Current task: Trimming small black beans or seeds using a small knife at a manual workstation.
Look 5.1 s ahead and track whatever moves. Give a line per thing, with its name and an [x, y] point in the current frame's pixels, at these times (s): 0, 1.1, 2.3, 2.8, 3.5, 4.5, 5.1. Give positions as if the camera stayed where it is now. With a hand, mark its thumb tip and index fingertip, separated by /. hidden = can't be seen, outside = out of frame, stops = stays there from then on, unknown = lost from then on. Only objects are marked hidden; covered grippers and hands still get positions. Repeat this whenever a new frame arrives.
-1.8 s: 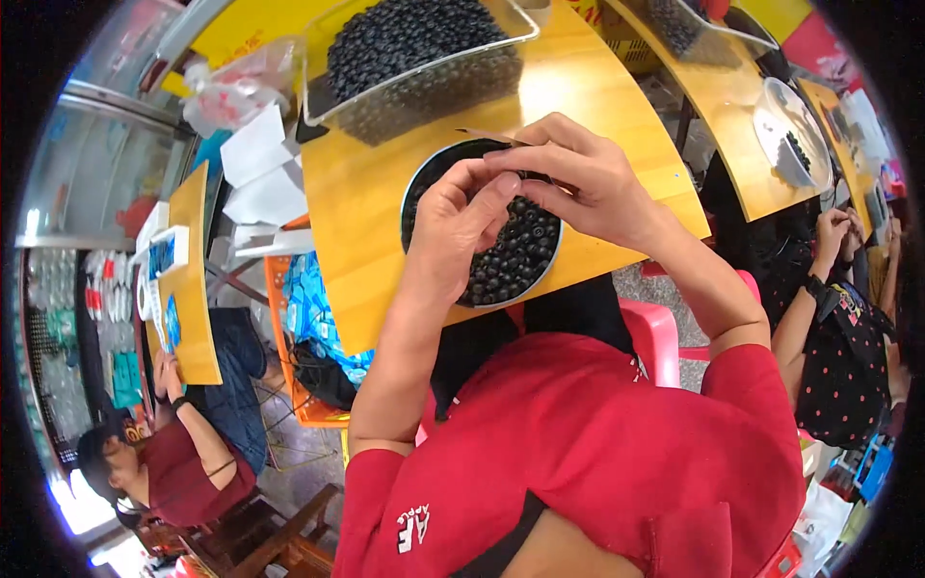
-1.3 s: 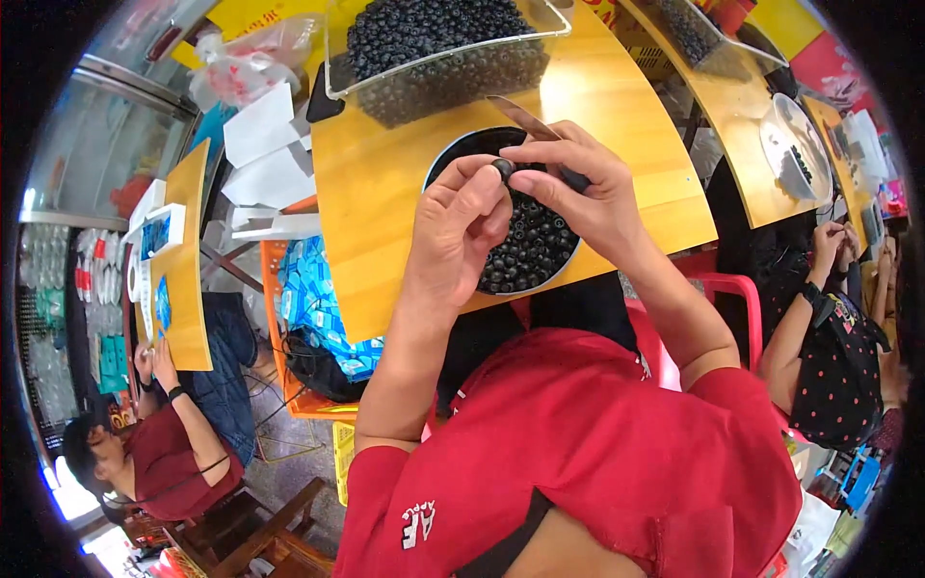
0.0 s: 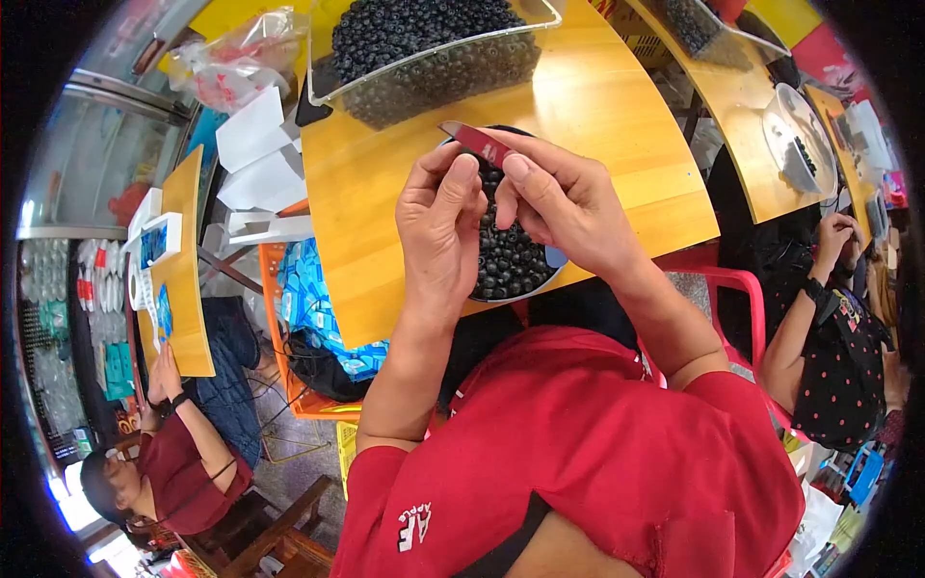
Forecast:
small knife with blue handle: [509, 159] [519, 151] [531, 154] [533, 155] [534, 145] [534, 158] [533, 160]
small black bead: [468, 155] [476, 145] [491, 158] [493, 157] [490, 146] [497, 153] [494, 158]
left hand: [463, 163]/[461, 146] [471, 156]/[475, 141] [481, 167]/[490, 148] [482, 167]/[489, 146] [481, 156]/[489, 138] [495, 168]/[484, 147] [491, 176]/[475, 163]
right hand: [519, 159]/[484, 134] [521, 152]/[487, 141] [530, 156]/[495, 159] [531, 155]/[492, 146] [534, 147]/[496, 147] [537, 156]/[504, 140] [534, 160]/[497, 158]

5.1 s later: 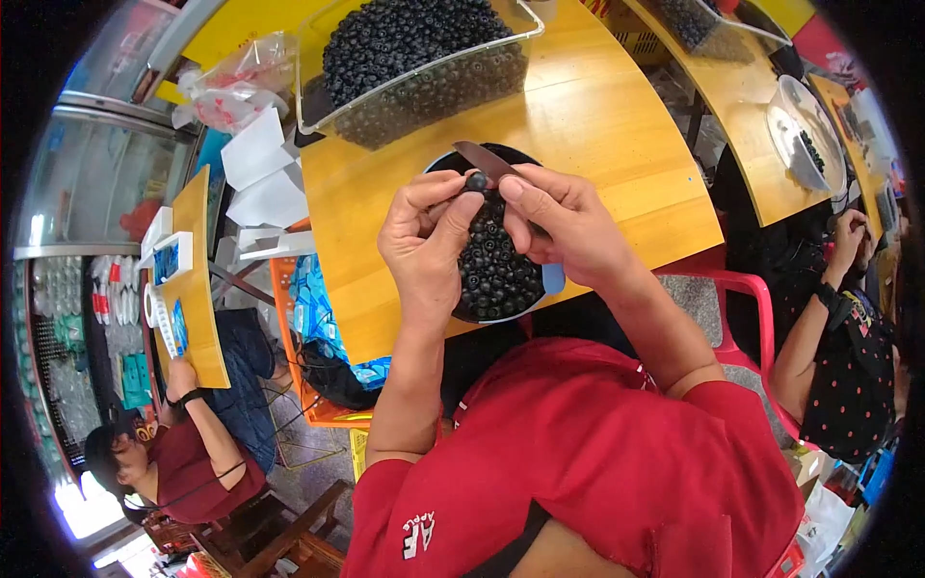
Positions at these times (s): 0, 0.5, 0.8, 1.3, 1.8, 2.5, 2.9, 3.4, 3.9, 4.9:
small knife with blue handle: [516, 182] [512, 189] [516, 192] [507, 190] [507, 199] [523, 178] [524, 180] [521, 185] [515, 177] [547, 169]
small black bead: [476, 182] [470, 190] [469, 188] [462, 186] [455, 190] [475, 188] [479, 188] [470, 189] [477, 196] [315, 349]
left hand: [474, 201]/[457, 188] [469, 207]/[451, 194] [467, 208]/[451, 197] [454, 204]/[447, 188] [444, 207]/[437, 188] [474, 199]/[466, 175] [466, 198]/[465, 178] [447, 193]/[461, 174] [463, 202]/[469, 174] [295, 316]/[315, 322]
right hand: [515, 183]/[481, 181] [509, 186]/[475, 188] [515, 186]/[479, 188] [505, 191]/[469, 185] [503, 194]/[466, 188] [496, 174]/[482, 182] [499, 177]/[484, 179] [486, 194]/[476, 181] [495, 186]/[478, 178] [537, 155]/[510, 158]

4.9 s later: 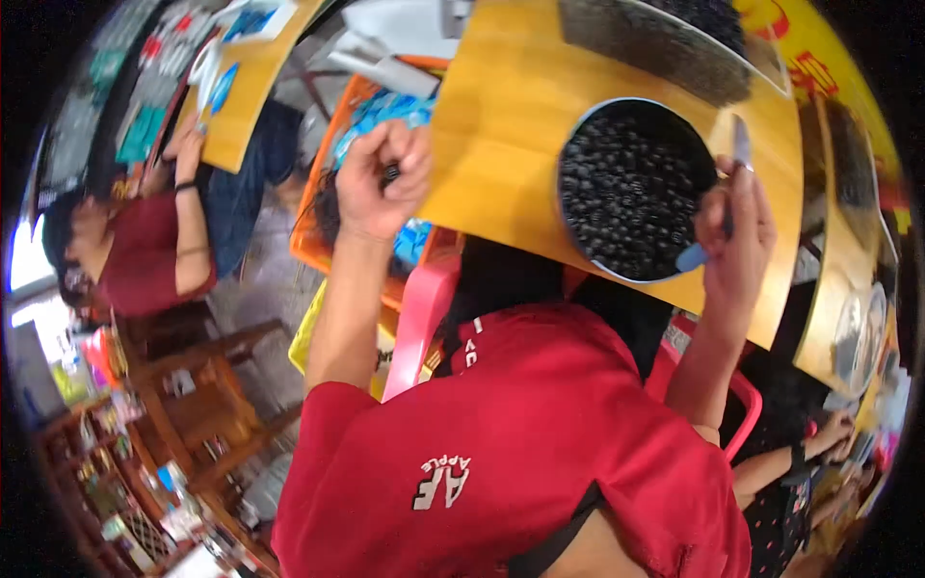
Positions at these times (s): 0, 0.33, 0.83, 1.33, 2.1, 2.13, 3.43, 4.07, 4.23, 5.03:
small knife with blue handle: [736, 188] [740, 188] [766, 206] [752, 200] [722, 185] [722, 185] [705, 175] [717, 175] [711, 176] [726, 169]
small black bead: hidden hidden hidden hidden [679, 164] [680, 164] [668, 151] [677, 141] [675, 138] [683, 130]
left hand: [392, 125]/[413, 145] [304, 285]/[317, 295] [454, 161]/[465, 139] [615, 182]/[624, 169] [673, 178]/[678, 155] [674, 178]/[678, 154] [658, 151]/[670, 136] [667, 142]/[682, 129] [664, 135]/[681, 124] [669, 128]/[684, 118]
right hand: [739, 172]/[711, 152] [747, 170]/[720, 148] [779, 197]/[760, 163] [758, 200]/[737, 173] [704, 164]/[689, 143] [704, 164]/[689, 143] [715, 173]/[686, 135] [725, 174]/[697, 129] [721, 174]/[694, 131] [732, 172]/[714, 123]

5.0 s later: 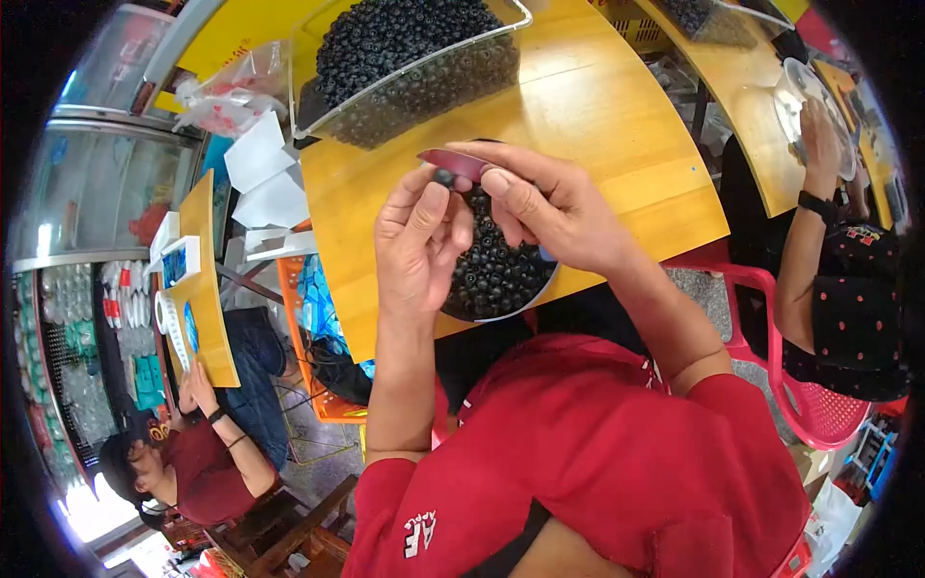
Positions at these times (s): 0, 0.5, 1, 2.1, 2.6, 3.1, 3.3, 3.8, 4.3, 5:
small knife with blue handle: [494, 173] [488, 192] [486, 189] [478, 202] [492, 172] [503, 190] [505, 185] [483, 183] [476, 183] [473, 202]
small black bead: [444, 178] [452, 213] [450, 196] [441, 215] [446, 194] [449, 195] [449, 198] [434, 188] [437, 192] hidden
left hand: [429, 191]/[439, 166] [441, 221]/[455, 199] [429, 203]/[445, 185] [425, 225]/[437, 201] [441, 210]/[443, 178] [460, 209]/[444, 180] [451, 214]/[440, 181] [431, 208]/[423, 174] [422, 211]/[429, 175] [424, 215]/[429, 186]
right hand: [496, 173]/[457, 147] [488, 195]/[453, 181] [494, 188]/[452, 156] [478, 199]/[439, 191] [490, 178]/[458, 180] [468, 190]/[467, 195] [467, 196]/[460, 191] [483, 189]/[455, 161] [480, 187]/[446, 171] [472, 197]/[440, 182]

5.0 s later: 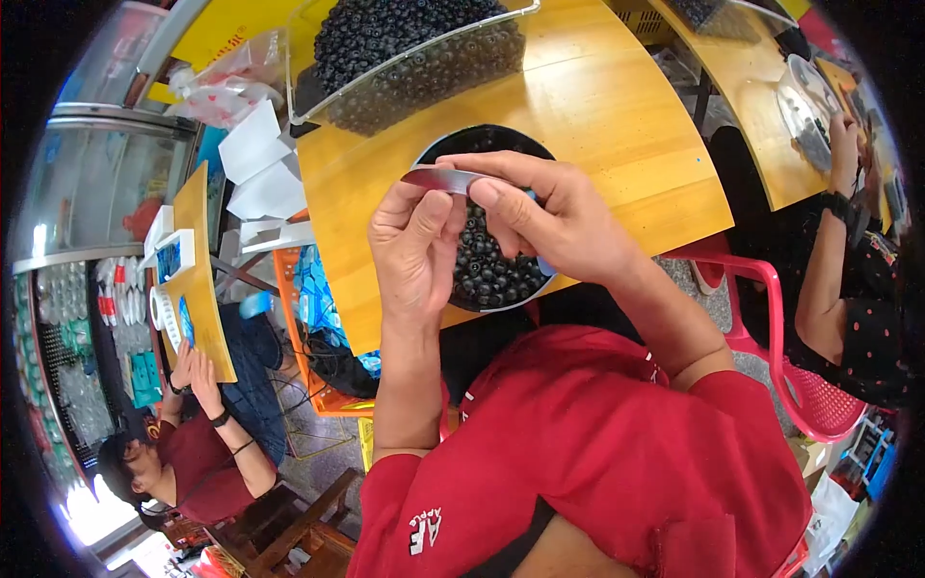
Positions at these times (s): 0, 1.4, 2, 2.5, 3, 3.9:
small knife with blue handle: [483, 186] [534, 163] [525, 166] [518, 160] [498, 163] [499, 158]
left hand: [430, 200]/[436, 170] [455, 179]/[462, 157] [450, 190]/[458, 164] [447, 187]/[452, 157] [438, 182]/[441, 152] [450, 183]/[451, 150]
right hand: [483, 181]/[448, 166] [494, 169]/[476, 159] [486, 186]/[478, 162] [486, 162]/[472, 166] [494, 166]/[463, 135] [500, 163]/[466, 140]

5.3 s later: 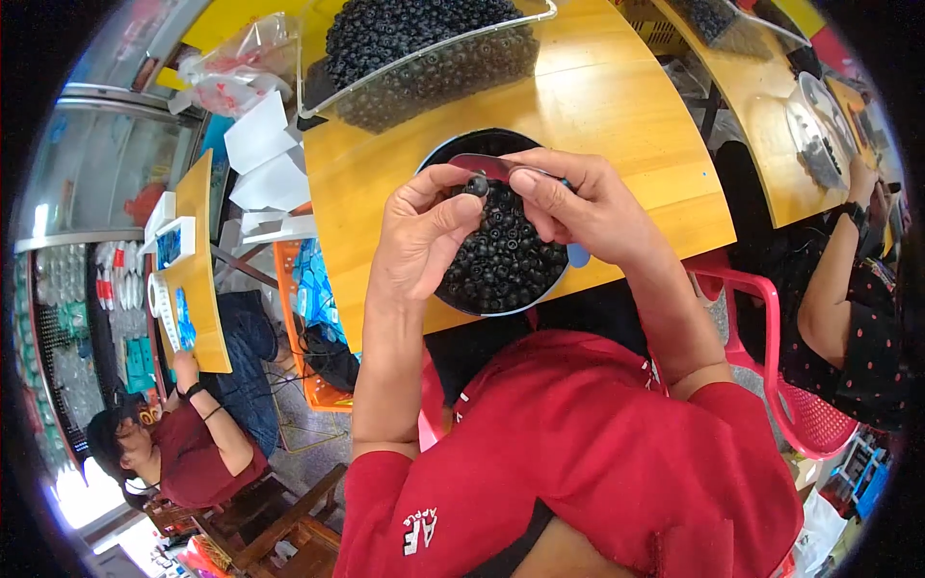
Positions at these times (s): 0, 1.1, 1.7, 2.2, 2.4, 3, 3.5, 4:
small knife with blue handle: [523, 175] [517, 171] [531, 160] [542, 156] [589, 137] [578, 152] [546, 165] [546, 168]
small black bead: [477, 186] [470, 175] [484, 177] [470, 192] [432, 191] [459, 202] [439, 216] [439, 215]
left hand: [470, 208]/[468, 174] [447, 182]/[469, 165] [458, 177]/[482, 168] [434, 171]/[467, 174] [419, 155]/[450, 170] [506, 196]/[497, 181] [495, 196]/[479, 173] [482, 196]/[480, 177]
right hand: [523, 182]/[489, 169] [510, 176]/[478, 155] [504, 172]/[496, 134] [514, 154]/[497, 155] [562, 131]/[540, 128] [551, 147]/[531, 145] [518, 166]/[493, 163] [506, 184]/[492, 162]

